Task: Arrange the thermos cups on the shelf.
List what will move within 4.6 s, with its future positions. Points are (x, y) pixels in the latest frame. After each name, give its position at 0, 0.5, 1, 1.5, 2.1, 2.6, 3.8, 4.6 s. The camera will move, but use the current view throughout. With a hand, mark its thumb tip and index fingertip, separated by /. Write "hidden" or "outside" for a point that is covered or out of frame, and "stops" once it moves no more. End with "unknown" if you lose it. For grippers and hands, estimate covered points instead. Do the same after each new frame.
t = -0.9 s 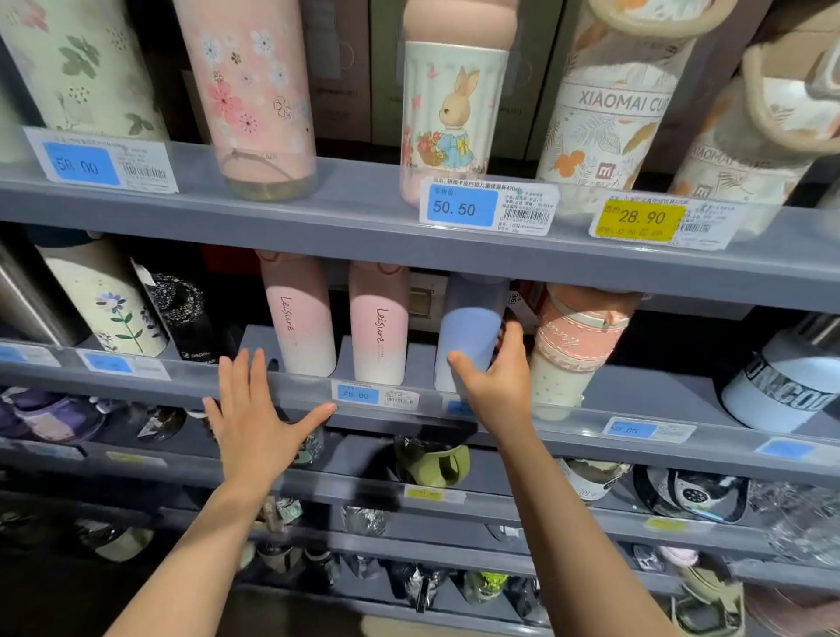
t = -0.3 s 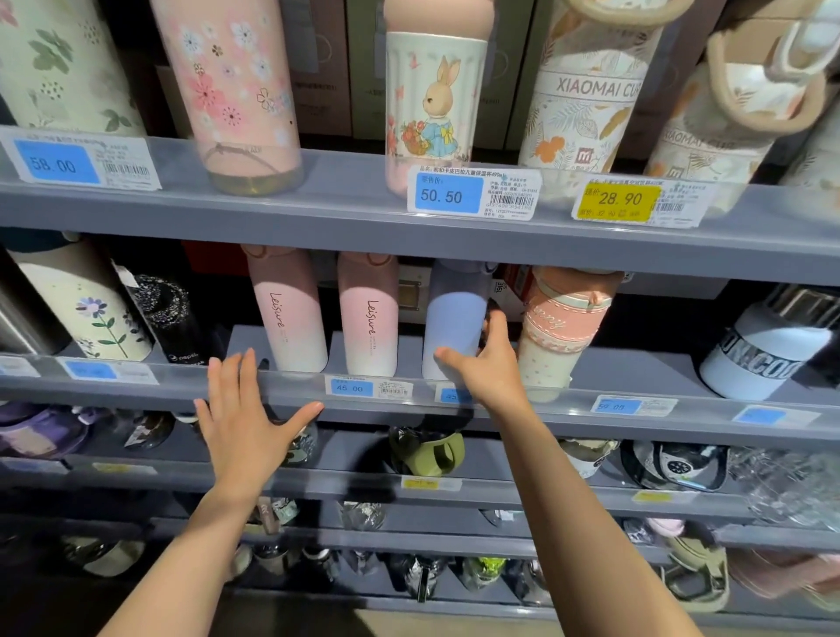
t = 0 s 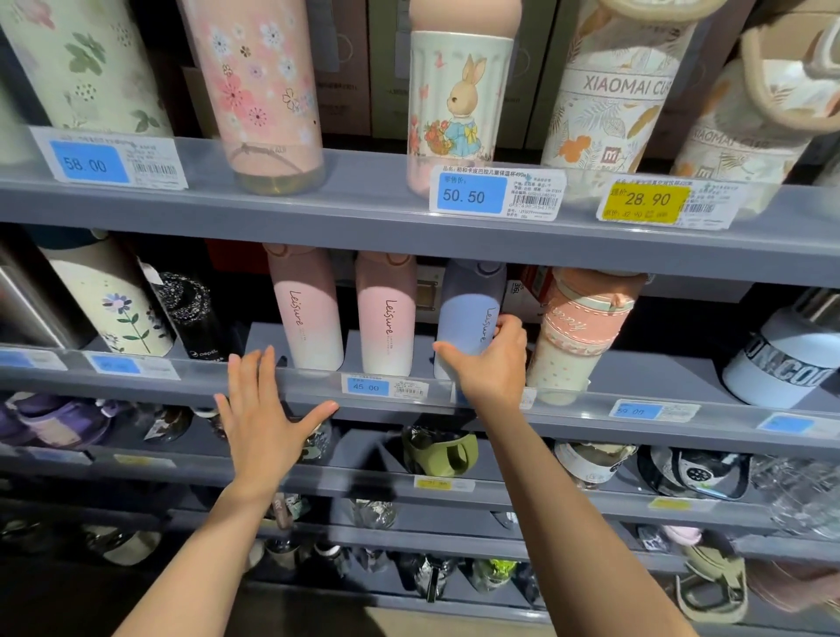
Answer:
peach and cream bunny cup: (577, 334) (577, 334) (577, 334) (594, 333) (679, 341) (678, 339) (654, 338) (654, 338)
light blue bottle with steel cap: (787, 352) (787, 352) (787, 352) (787, 352) (787, 352) (787, 352) (787, 352) outside
left hand: (336, 397)/(272, 355) (327, 401)/(273, 358) (363, 414)/(338, 371) (539, 426)/(535, 378) (557, 418)/(539, 384) (555, 420)/(540, 383) (636, 430)/(614, 382) (635, 424)/(596, 384)
right hand: (438, 342)/(490, 323) (435, 332)/(497, 323) (519, 362)/(562, 337) (555, 336)/(619, 313) (667, 368)/(695, 320) (634, 360)/(709, 321) (817, 362)/outside (810, 367)/outside

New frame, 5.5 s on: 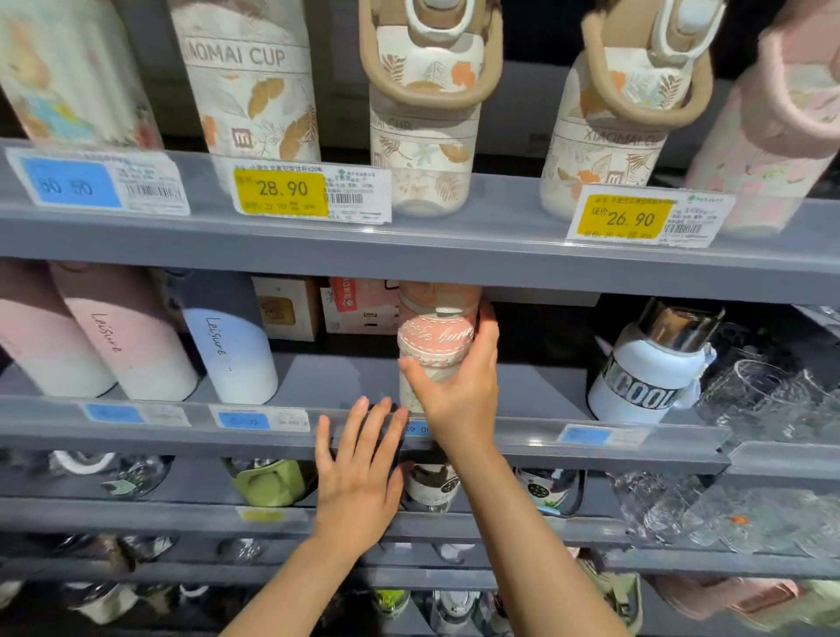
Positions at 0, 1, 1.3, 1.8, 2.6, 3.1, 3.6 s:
blue Leisure thermos: (226, 336) (226, 336) (226, 336) (253, 334) (327, 337) (303, 337) (303, 337)
peach and cream bunny cup: (436, 344) (476, 348) stops
pink Leisure thermos: (127, 331) (127, 331) (127, 331) (130, 324) (218, 331) (187, 335) (221, 332)
pink Leisure thermos: (42, 331) (42, 331) (42, 331) (42, 331) (42, 331) (42, 331) (81, 324)
left hand: (393, 457)/(394, 402) (356, 467)/(350, 414) (127, 403)/(73, 357) (156, 363)/(58, 294) (248, 364)/(175, 305) (68, 357)/outside (97, 348)/(29, 296)
right hand: (397, 361)/(459, 323) (422, 399)/(463, 365) (206, 348)/(280, 320) (218, 340)/(282, 324) (295, 346)/(363, 322) (213, 380)/(266, 341) (188, 356)/(269, 315)

